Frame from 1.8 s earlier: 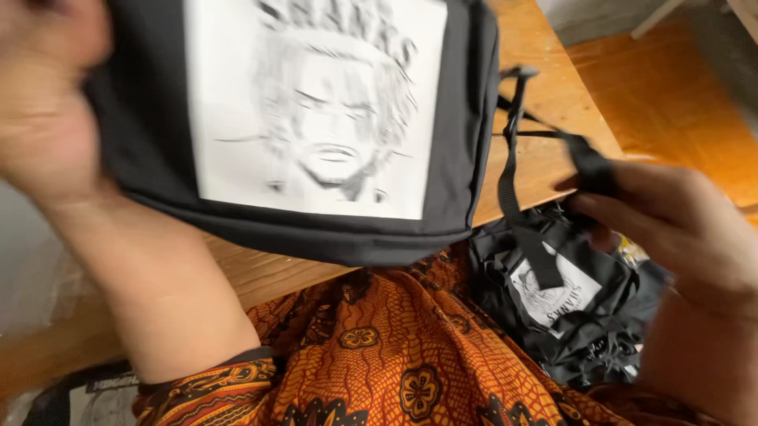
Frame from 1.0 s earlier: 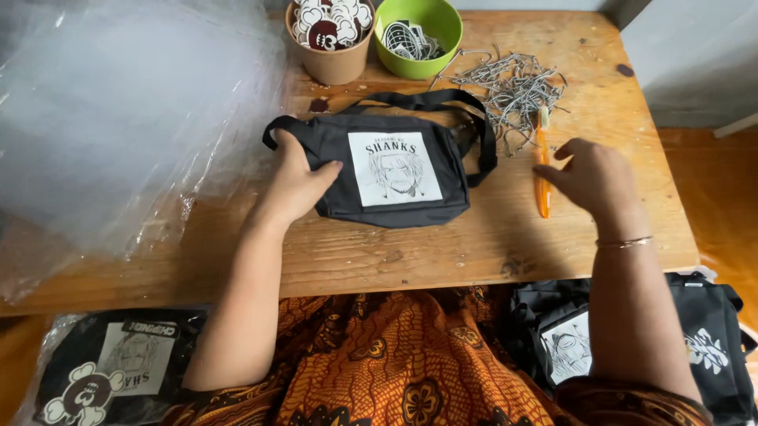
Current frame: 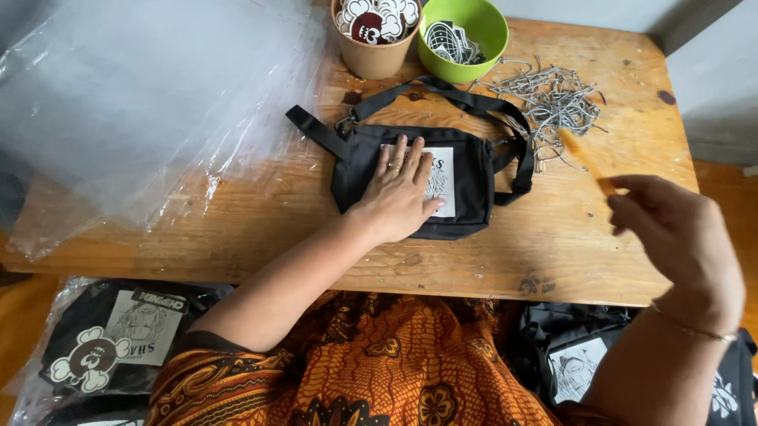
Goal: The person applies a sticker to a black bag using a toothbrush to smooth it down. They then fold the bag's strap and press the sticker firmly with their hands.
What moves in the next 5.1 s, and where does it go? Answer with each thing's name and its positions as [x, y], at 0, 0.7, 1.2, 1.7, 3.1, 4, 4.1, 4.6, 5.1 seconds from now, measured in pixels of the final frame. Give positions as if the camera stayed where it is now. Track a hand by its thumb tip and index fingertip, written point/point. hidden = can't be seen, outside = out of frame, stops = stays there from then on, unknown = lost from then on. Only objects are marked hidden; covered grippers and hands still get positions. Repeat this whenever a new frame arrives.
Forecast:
orange toothbrush: [599, 178] [449, 129] [474, 126] [480, 125] [463, 125] [473, 145] [450, 154] [497, 128] [516, 117]
left hand: [445, 198]/[430, 152] [449, 205]/[409, 111] [448, 207]/[411, 112] [444, 206]/[412, 113] [445, 205]/[413, 115] [451, 187]/[401, 102] [444, 156]/[404, 102] [448, 203]/[421, 124] [442, 215]/[420, 125]
right hand: [614, 205]/[609, 184] [451, 144]/[456, 134] [494, 149]/[500, 138] [501, 147]/[504, 145] [474, 142]/[484, 140] [495, 165]/[501, 165] [462, 172]/[462, 164] [522, 146]/[526, 142] [537, 133]/[542, 128]

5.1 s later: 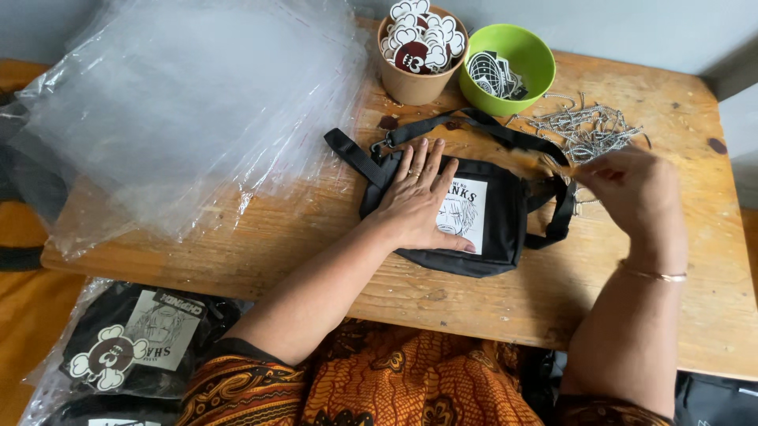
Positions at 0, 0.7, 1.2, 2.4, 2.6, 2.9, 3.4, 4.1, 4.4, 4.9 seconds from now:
orange toothbrush: [568, 179] [478, 177] [536, 232] [495, 154] [440, 180] [474, 170] [548, 193] [580, 176] [539, 205] [574, 177]
left hand: [470, 250]/[455, 157] [410, 143]/[435, 126] [429, 152]/[446, 152] [493, 231]/[487, 215] [491, 249]/[477, 228] [491, 247]/[488, 213] [483, 237]/[462, 169] [457, 212]/[452, 159] [455, 211]/[452, 160] [458, 200]/[453, 159]
right hand: [576, 176]/[583, 172] [487, 186]/[491, 178] [554, 232]/[559, 232] [508, 166]/[506, 157] [466, 192]/[449, 184] [491, 181]/[489, 174] [571, 198]/[567, 193] [583, 179]/[585, 170] [563, 207]/[559, 202] [578, 180]/[581, 171]

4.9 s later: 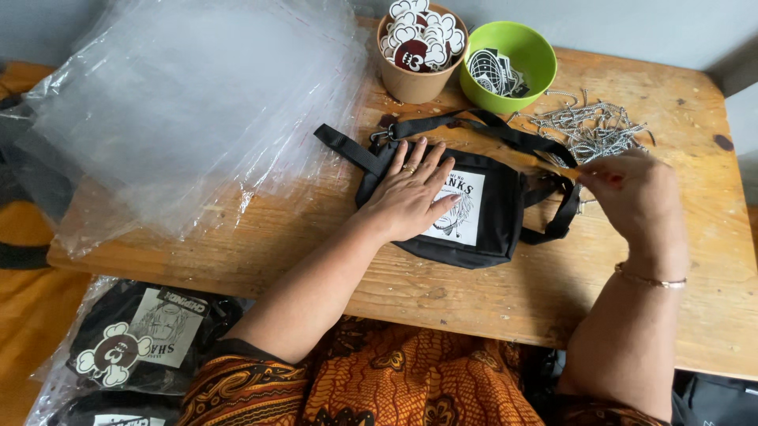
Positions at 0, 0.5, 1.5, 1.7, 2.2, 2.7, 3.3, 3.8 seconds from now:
orange toothbrush: [576, 175] [450, 227] [488, 189] [488, 197] [489, 216] [487, 215] [506, 170] [518, 167]
left hand: [458, 199]/[454, 157] [463, 177]/[454, 160] [462, 188]/[446, 134] [466, 183]/[444, 134] [458, 178]/[445, 139] [462, 181]/[446, 140] [448, 175]/[437, 152] [439, 158]/[436, 139]
right hand: [580, 179]/[583, 170] [454, 230]/[451, 226] [499, 192]/[499, 187] [466, 188]/[463, 182] [506, 216]/[501, 215] [500, 216]/[497, 216] [520, 178]/[518, 169] [529, 173]/[531, 166]

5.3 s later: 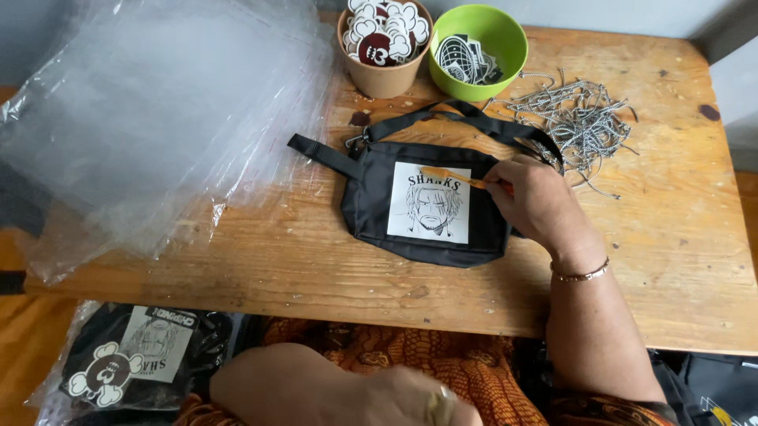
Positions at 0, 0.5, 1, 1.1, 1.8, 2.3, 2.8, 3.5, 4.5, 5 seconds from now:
orange toothbrush: [473, 181] [469, 176] [469, 181] [468, 183] [486, 221] [521, 190] [520, 188] [500, 214] [512, 126] [550, 108]
right hand: [491, 189]/[488, 183] [488, 186]/[485, 177] [488, 188]/[486, 180] [490, 187]/[488, 182] [516, 210]/[502, 207] [543, 194]/[540, 187] [541, 192]/[540, 186] [527, 201]/[519, 198] [518, 151]/[520, 126] [568, 123]/[564, 102]

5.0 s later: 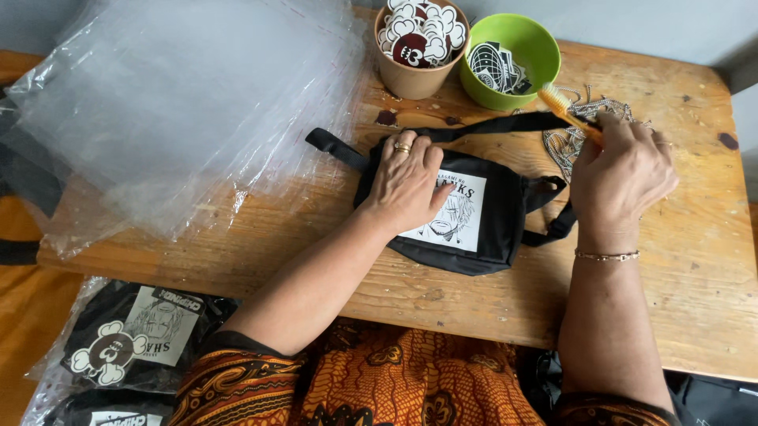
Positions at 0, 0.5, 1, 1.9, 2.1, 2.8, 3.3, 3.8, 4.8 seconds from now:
black sling bag with white Shanks patch: [442, 208] [435, 208] [436, 211] [437, 214] [434, 216] [431, 217] [431, 221] [435, 219] [433, 209]
orange toothbrush: [580, 124] [561, 131] [546, 136] [611, 128] [508, 189] [471, 190] [565, 181] [513, 147] [528, 152]
left hand: [454, 185]/[434, 158] [451, 180]/[426, 161] [448, 184]/[429, 163] [453, 188]/[429, 159] [455, 187]/[445, 137] [432, 193]/[425, 159] [448, 186]/[427, 160] [444, 179]/[441, 153] [449, 198]/[458, 162]
right hand: [597, 141]/[595, 119] [539, 167]/[564, 165] [540, 159]/[556, 150] [575, 136]/[584, 138] [494, 220]/[485, 204] [476, 215]/[481, 196] [546, 189]/[566, 187] [532, 146]/[536, 139] [423, 262]/[463, 204]

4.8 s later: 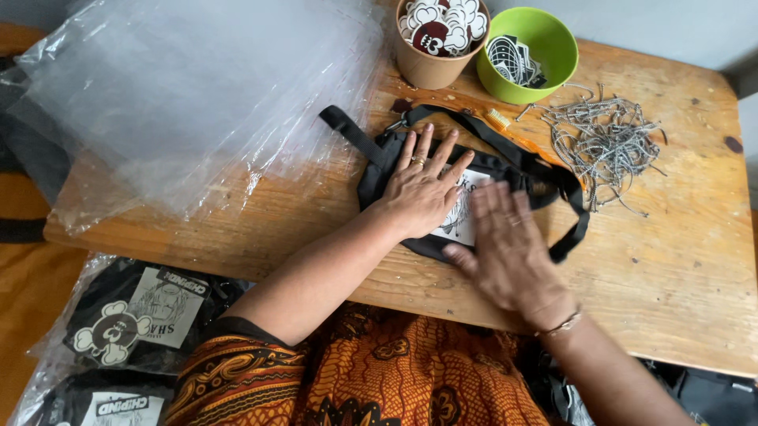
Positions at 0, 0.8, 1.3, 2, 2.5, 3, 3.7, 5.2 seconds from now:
left hand: [460, 188]/[470, 153] [457, 184]/[461, 148] [515, 220]/[502, 177] [480, 217]/[466, 172] [493, 228]/[467, 177] [487, 223]/[469, 178] [452, 207]/[448, 157] [451, 204]/[445, 158]
right hand: [434, 250]/[474, 194] [442, 231]/[471, 179] [444, 246]/[467, 185] [441, 243]/[472, 184] [440, 247]/[474, 185] [440, 241]/[476, 186] [437, 214]/[454, 169] [441, 202]/[480, 160]

